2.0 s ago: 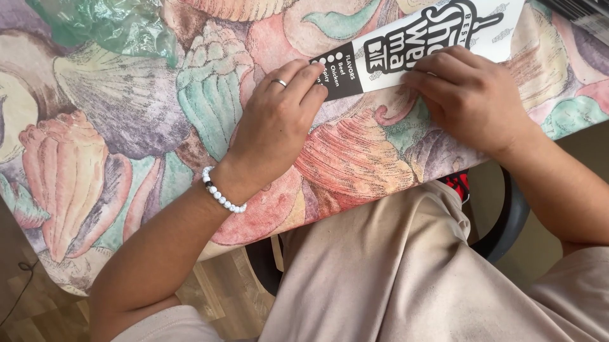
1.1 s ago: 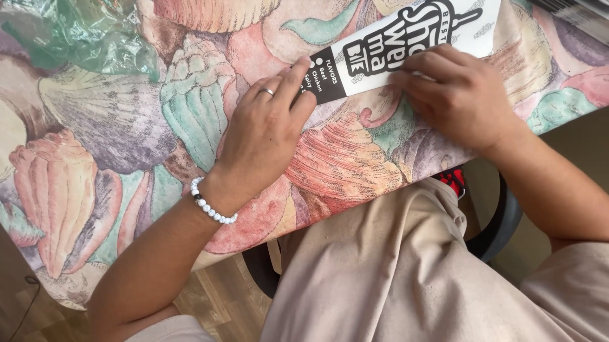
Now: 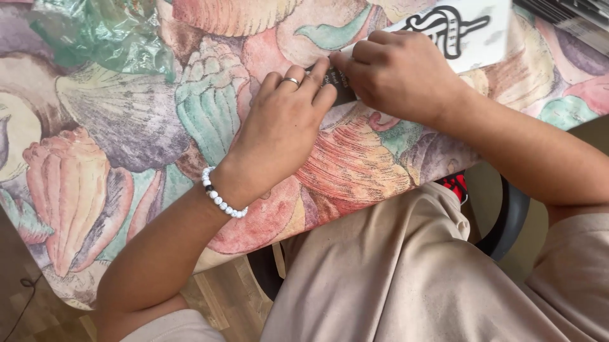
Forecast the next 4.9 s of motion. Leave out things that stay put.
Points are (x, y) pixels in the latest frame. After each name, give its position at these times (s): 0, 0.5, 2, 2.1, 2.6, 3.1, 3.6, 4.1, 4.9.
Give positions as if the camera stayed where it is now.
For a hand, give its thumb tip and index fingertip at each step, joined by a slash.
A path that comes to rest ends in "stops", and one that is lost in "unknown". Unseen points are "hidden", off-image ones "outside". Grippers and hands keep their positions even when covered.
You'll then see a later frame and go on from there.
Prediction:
black-and-white printed shawarma wrapper: (417, 48) (406, 53) (413, 47) (415, 47) (413, 49) (415, 43) (412, 48) (423, 63) (529, 51)
left hand: (306, 106)/(324, 96) (310, 104)/(324, 101) (319, 110)/(348, 92) (323, 110)/(351, 90) (319, 107)/(354, 84) (308, 101)/(327, 99) (326, 85)/(337, 79) (364, 59)/(352, 59) (445, 34)/(436, 44)
right hand: (343, 69)/(343, 63) (466, 5)/(484, 29) (416, 35)/(388, 26) (461, 8)/(431, 7) (431, 88)/(428, 86) (397, 69)/(369, 46) outside (382, 58)/(395, 47) outside

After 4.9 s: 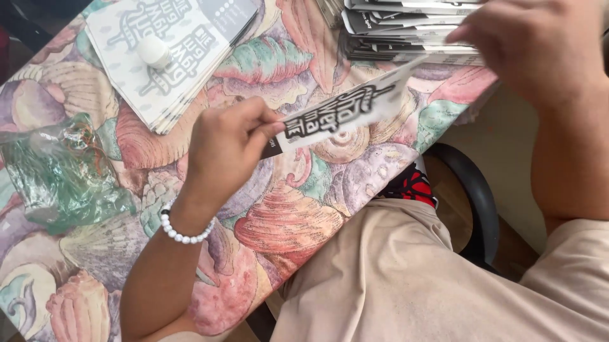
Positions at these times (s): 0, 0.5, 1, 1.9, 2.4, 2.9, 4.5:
black-and-white printed shawarma wrapper: (169, 46) (169, 46) (169, 46) (151, 86) (161, 101) (146, 81) (154, 98)
left hand: (281, 123)/(276, 132) (271, 66)/(261, 46) (174, 124)/(150, 101) (151, 110)/(121, 99) (156, 106)/(134, 118) (151, 106)/(148, 110) (101, 111)/(116, 133)

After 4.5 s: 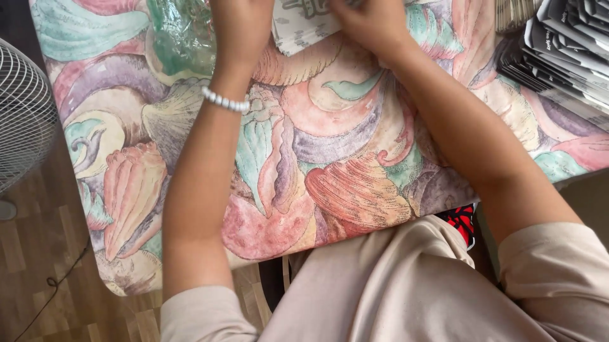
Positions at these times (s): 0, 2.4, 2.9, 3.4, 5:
black-and-white printed shawarma wrapper: (304, 10) (339, 42) (335, 51) (331, 41) (339, 44)
left hand: outside/(275, 24) (282, 50)/(285, 38) (292, 53)/(289, 49) (288, 54)/(286, 48) (290, 59)/(290, 49)

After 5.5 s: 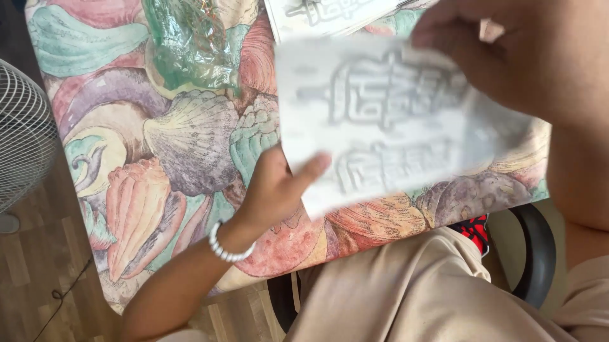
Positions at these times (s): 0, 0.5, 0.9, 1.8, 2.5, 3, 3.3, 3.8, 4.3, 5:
black-and-white printed shawarma wrapper: (395, 128) (371, 139) (370, 139) (372, 138) (371, 139) (374, 135) (373, 134) (386, 134) stops
left hand: (326, 161)/(320, 173) (304, 88)/(312, 77) (303, 90)/(305, 86) (302, 84)/(298, 91) (301, 84)/(298, 99) (276, 101)/(272, 103) (314, 99)/(320, 82) (309, 113)/(323, 87) (309, 112)/(336, 81) (316, 106)/(350, 85)
right hand: (432, 20)/(425, 40) (355, 78)/(354, 83) (363, 75)/(359, 85) (375, 83)/(345, 82) (370, 78)/(322, 88) (369, 73)/(324, 87) (363, 80)/(319, 85) (430, 68)/(409, 68) (442, 79)/(398, 77) (438, 75)/(380, 81)

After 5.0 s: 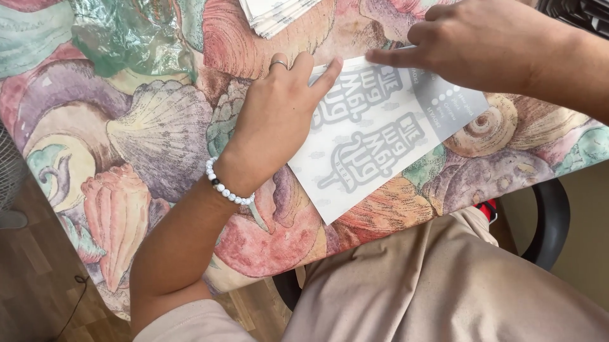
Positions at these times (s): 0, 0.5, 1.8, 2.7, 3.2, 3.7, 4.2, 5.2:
black-and-white printed shawarma wrapper: (379, 119) (379, 119) (371, 123) (457, 95) (427, 49) (398, 65) (379, 75) (415, 76)
left hand: (297, 92)/(337, 63) (297, 91)/(334, 64) (293, 79)/(315, 68) (409, 64)/(401, 51) (366, 94)/(367, 72) (304, 85)/(294, 39) (297, 70)/(298, 60) (331, 132)/(334, 126)
right hand: (444, 39)/(373, 52) (468, 48)/(449, 40) (401, 63)/(390, 67) outside (460, 47)/(476, 32) unknown

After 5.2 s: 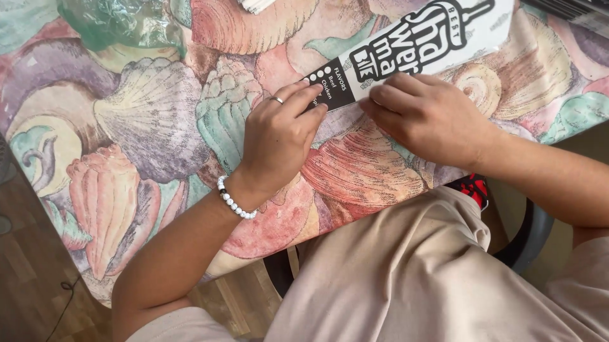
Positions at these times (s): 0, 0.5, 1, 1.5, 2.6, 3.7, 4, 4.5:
black-and-white printed shawarma wrapper: (404, 49) (394, 52) (398, 50) (402, 50) (401, 52) (388, 48) (397, 49) (399, 46)
left hand: (324, 110)/(327, 104) (321, 111)/(324, 109) (314, 107)/(320, 103) (307, 105)/(314, 114) (306, 107)/(314, 112) (304, 107)/(318, 105) (299, 114)/(350, 92) (304, 106)/(341, 94)
right hand: (369, 110)/(371, 104) (352, 98)/(359, 99) (370, 93)/(365, 92) (397, 84)/(390, 84) (459, 62)/(449, 66) unknown

